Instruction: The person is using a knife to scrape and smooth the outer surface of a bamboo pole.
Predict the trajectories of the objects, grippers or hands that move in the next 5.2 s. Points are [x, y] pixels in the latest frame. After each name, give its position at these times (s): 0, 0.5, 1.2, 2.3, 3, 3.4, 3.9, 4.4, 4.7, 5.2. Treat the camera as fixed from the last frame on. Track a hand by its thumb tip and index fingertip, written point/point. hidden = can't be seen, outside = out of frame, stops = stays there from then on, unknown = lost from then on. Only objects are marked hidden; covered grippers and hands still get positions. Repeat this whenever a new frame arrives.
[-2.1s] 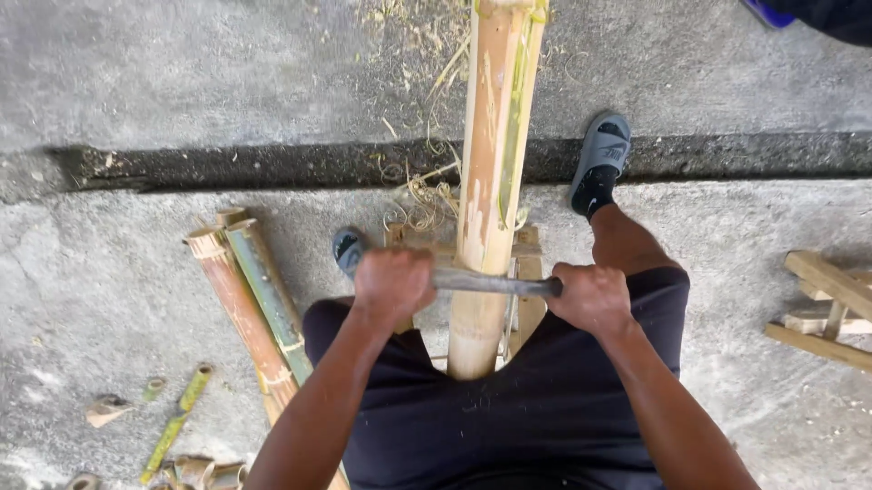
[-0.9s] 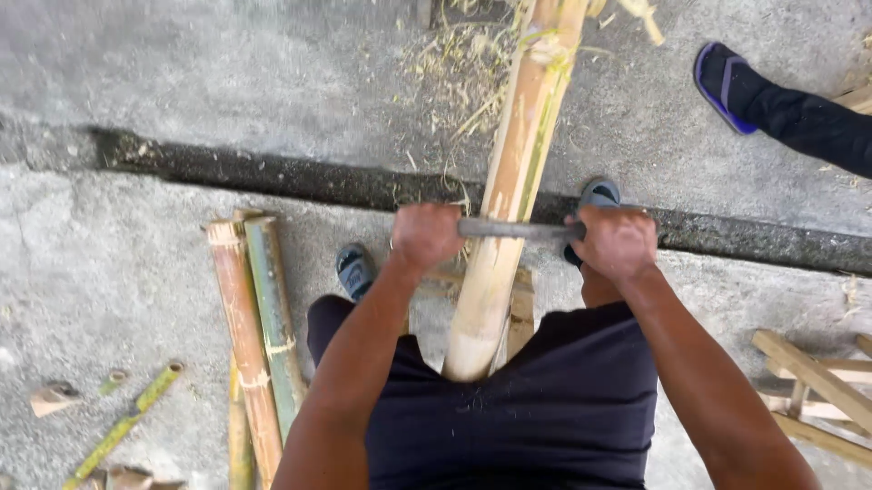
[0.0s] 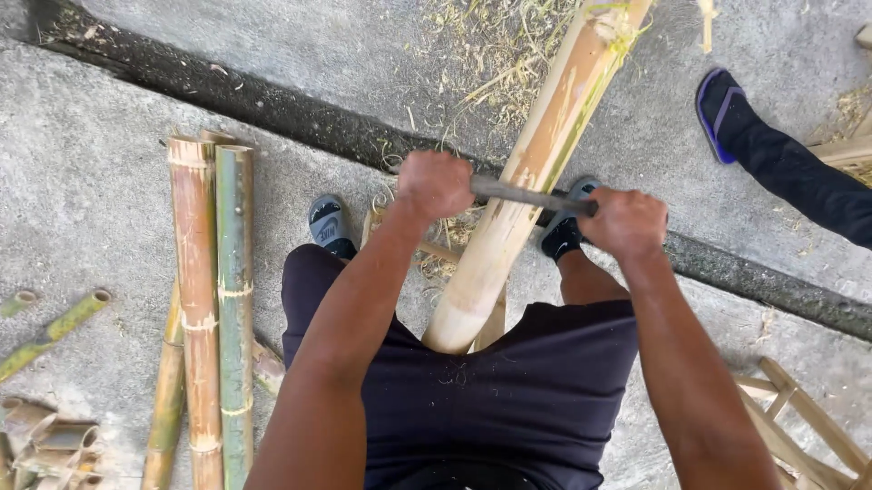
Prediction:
long knife with dark handle: [529, 197] [527, 184] [548, 109] [567, 65] [486, 301] [554, 112] [521, 157] [520, 179] [578, 64] [488, 294]
left hand: [458, 194]/[451, 195] [460, 169]/[446, 174] [473, 95]/[461, 103] [494, 52]/[481, 57] [430, 266]/[416, 275] [487, 90]/[476, 94] [462, 132]/[440, 143] [469, 154]/[450, 157] [516, 32]/[508, 29] [437, 257]/[420, 272]
right hand: [577, 219]/[591, 214] [579, 194]/[592, 192] [599, 113]/[619, 123] [626, 94]/[635, 121] [541, 302]/[547, 301] [608, 126]/[619, 148] [571, 179]/[587, 188] [561, 190]/[571, 200] [618, 93]/[625, 111] [541, 296]/[547, 294]

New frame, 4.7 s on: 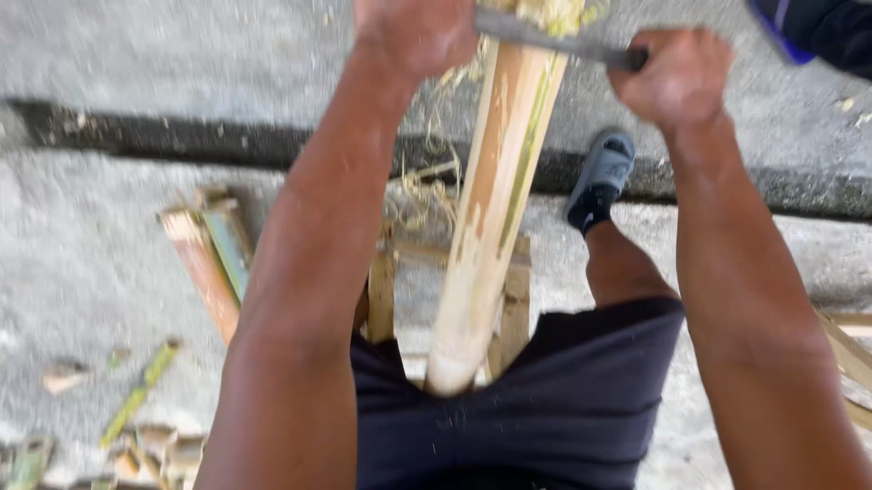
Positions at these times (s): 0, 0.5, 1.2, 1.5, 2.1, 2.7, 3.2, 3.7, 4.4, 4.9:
long knife with dark handle: [552, 41] [489, 338] [521, 73] [498, 205] [527, 117] [498, 310] [553, 88] [510, 265] [551, 58] [478, 311]
left hand: [455, 29]/[446, 26] [422, 311]/[406, 331] [431, 78]/[424, 69] [417, 204]/[403, 215] [445, 107]/[428, 118] [428, 284]/[417, 300] [468, 72]/[451, 75] [437, 249]/[423, 266] [461, 54]/[453, 57] [421, 289]/[402, 302]
right hand: [620, 58]/[634, 78] [554, 326]/[562, 322] [615, 59]/[634, 69] [570, 196]/[583, 212] [597, 128]/[605, 125] [554, 287]/[563, 298] [624, 85]/[630, 101] [578, 249]/[588, 260] [630, 62]/[644, 88] [532, 286]/[538, 298]

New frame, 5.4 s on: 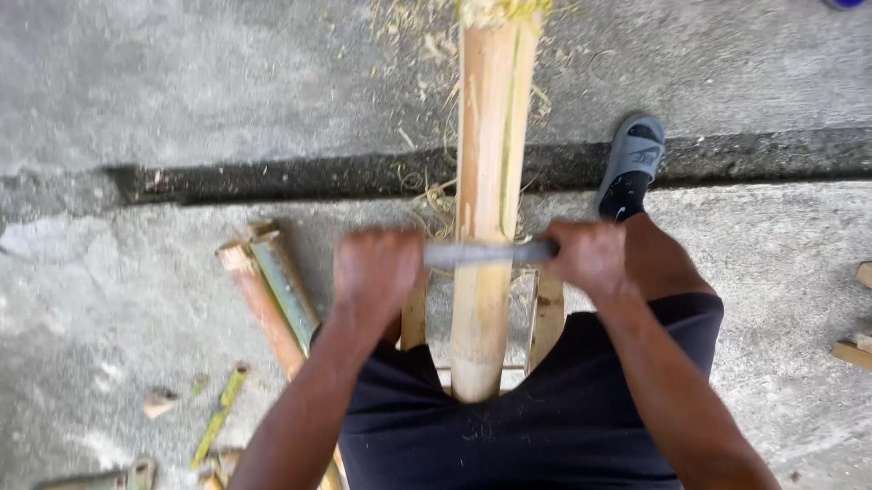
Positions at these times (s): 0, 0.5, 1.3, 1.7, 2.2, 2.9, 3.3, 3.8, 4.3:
long knife with dark handle: [480, 253] [501, 46] [489, 309] [509, 59] [502, 173] [483, 301] [502, 144] [506, 209] [513, 52]
left hand: [411, 259]/[397, 261] [410, 56]/[400, 56] [418, 302]/[415, 313] [430, 54]/[406, 64] [445, 183]/[409, 192] [417, 278]/[406, 295] [433, 133]/[415, 156] [438, 192]/[423, 211] [439, 55]/[421, 50]
right hand: [548, 235]/[552, 241] [567, 48]/[591, 70] [541, 286]/[551, 290] [576, 71]/[590, 81] [572, 162]/[581, 168] [542, 273]/[551, 284] [570, 149]/[572, 158] [565, 215]/[561, 220] [588, 80]/[599, 99]

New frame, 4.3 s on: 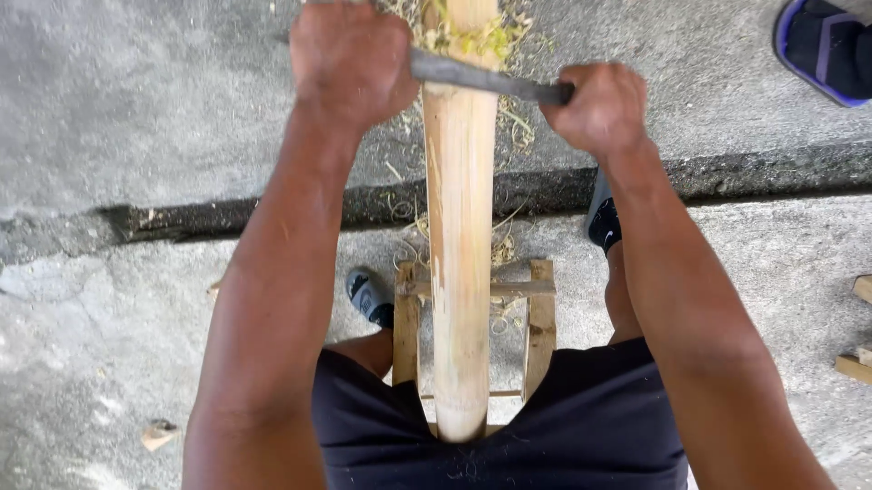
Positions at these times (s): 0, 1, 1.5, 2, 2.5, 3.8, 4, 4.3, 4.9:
long knife with dark handle: [477, 79] [487, 130] [481, 329] [495, 104] [486, 200] [499, 41] [494, 231] [499, 270] [467, 214]
left hand: [402, 85]/[384, 81] [399, 163]/[386, 160] [421, 307]/[400, 325] [401, 131]/[396, 130] [404, 205]/[392, 219] [404, 99]/[404, 106] [429, 229]/[409, 249] [426, 260]/[406, 278] [397, 227]/[381, 225]
right hand: [553, 102]/[565, 119] [567, 116]/[592, 125] [547, 314]/[572, 309] [575, 70]/[600, 50] [566, 191]/[600, 187] [602, 37]/[644, 14] [566, 228]/[607, 222] [581, 263]/[610, 256] [508, 214]/[570, 209]

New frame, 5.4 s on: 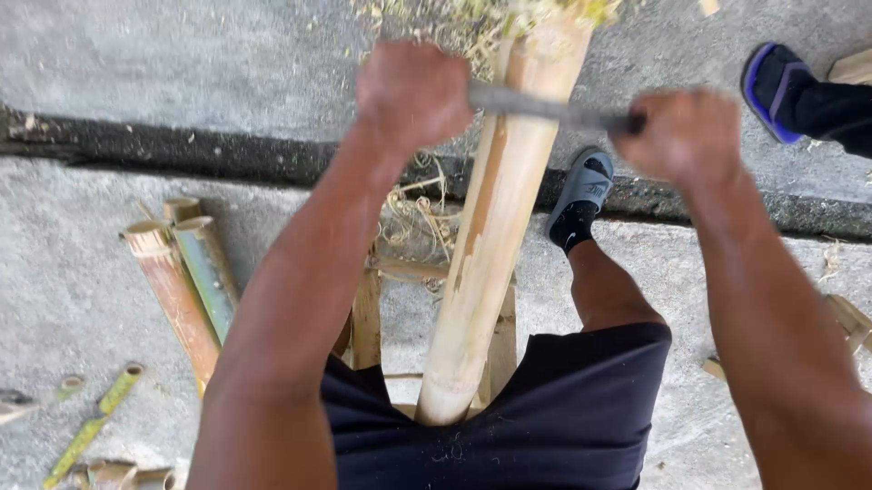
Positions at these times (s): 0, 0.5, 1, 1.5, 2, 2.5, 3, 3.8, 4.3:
long knife with dark handle: [545, 109] [500, 262] [536, 138] [559, 144] [562, 40] [559, 73] [627, 123] [581, 81] [576, 85]
left hand: [451, 111]/[426, 120] [442, 253]/[411, 261] [455, 130]/[431, 141] [470, 136]/[468, 104] [532, 308]/[498, 311] [532, 303]/[500, 310] [535, 309]/[502, 316] [531, 306]/[503, 308] [528, 305]/[503, 310]
right hand: [608, 131]/[640, 152] [565, 262]/[584, 271] [601, 158]/[615, 171] [642, 153]/[662, 154] [606, 165]/[620, 159] [617, 149]/[629, 145] [588, 179]/[615, 166] [602, 185]/[621, 183] [613, 175]/[612, 171]

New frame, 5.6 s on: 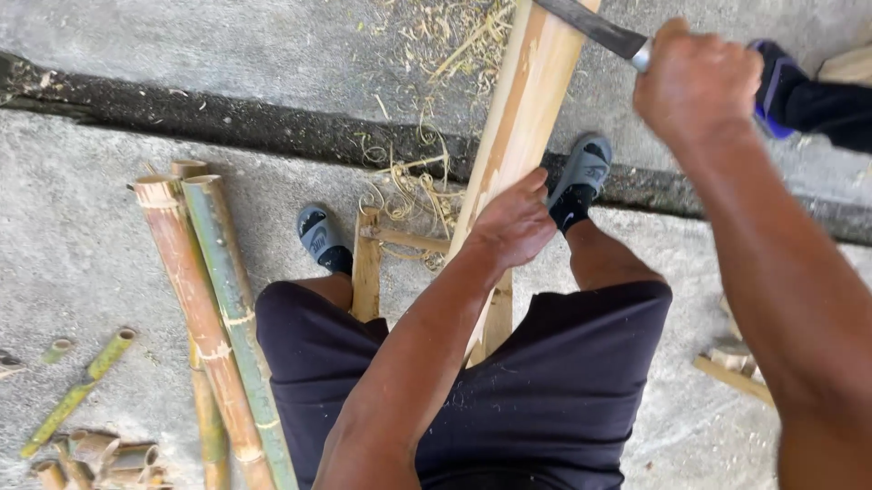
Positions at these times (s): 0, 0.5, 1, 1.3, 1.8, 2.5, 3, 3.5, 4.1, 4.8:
long knife with dark handle: [572, 14] [589, 15] [606, 23] [648, 30] [577, 45] [543, 93] [480, 135] [478, 145] [552, 15] [545, 52]
right hand: [633, 89]/[654, 73] [663, 85]/[685, 86] [688, 112]/[695, 79] [670, 112]/[697, 107] [618, 125]/[635, 128] [613, 133]/[624, 134] [597, 150]/[602, 144] [595, 122]/[607, 124] [628, 72]/[629, 71] [636, 79]/[642, 76]

